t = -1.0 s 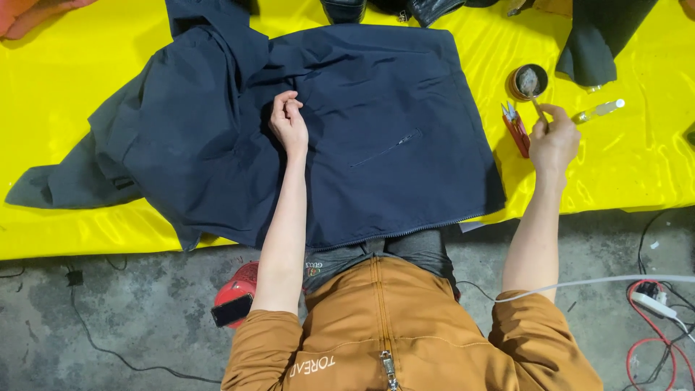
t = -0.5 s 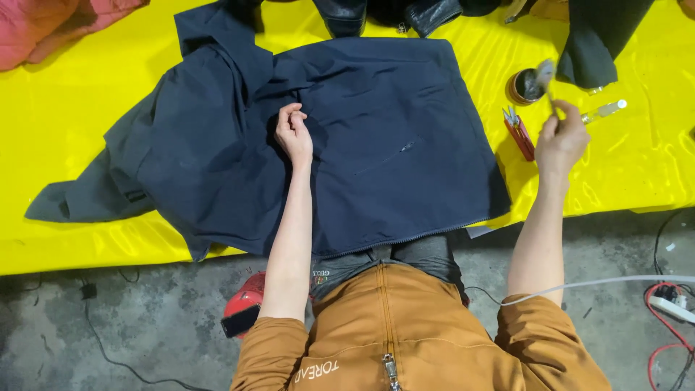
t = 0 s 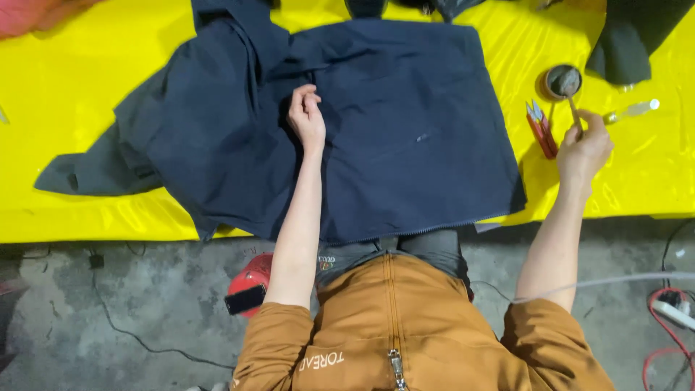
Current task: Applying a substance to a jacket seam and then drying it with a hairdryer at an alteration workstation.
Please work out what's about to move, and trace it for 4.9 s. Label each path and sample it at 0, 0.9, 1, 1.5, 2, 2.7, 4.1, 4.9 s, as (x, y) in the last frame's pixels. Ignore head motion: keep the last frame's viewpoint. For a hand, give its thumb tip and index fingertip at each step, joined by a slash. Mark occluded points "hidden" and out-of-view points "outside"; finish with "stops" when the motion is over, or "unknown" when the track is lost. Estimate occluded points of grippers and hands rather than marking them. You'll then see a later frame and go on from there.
wooden stick with gray swab tip: (572, 104) (583, 89) (579, 92) (565, 102) (584, 91) (433, 125) (354, 134) (419, 141)
right hand: (579, 126)/(577, 111) (585, 110)/(588, 97) (581, 113)/(585, 99) (569, 122)/(569, 108) (580, 112)/(587, 99) (451, 137)/(446, 128) (369, 159)/(366, 142) (424, 172)/(425, 147)

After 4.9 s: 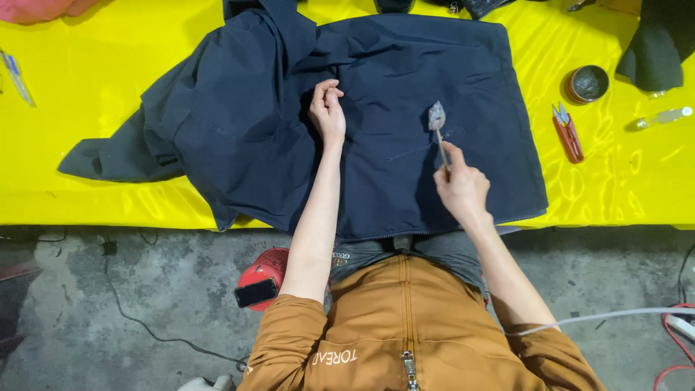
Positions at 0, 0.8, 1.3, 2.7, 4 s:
wooden stick with gray swab tip: (440, 139) (363, 135) (441, 121) (520, 95) (577, 121)
left hand: (330, 91)/(338, 83) (328, 91)/(335, 84) (329, 90)/(337, 83) (329, 90)/(337, 84) (352, 261)/(353, 260)
right hand: (444, 171)/(446, 146) (377, 160)/(370, 138) (446, 153)/(445, 128) (519, 133)/(522, 116) (405, 222)/(407, 180)

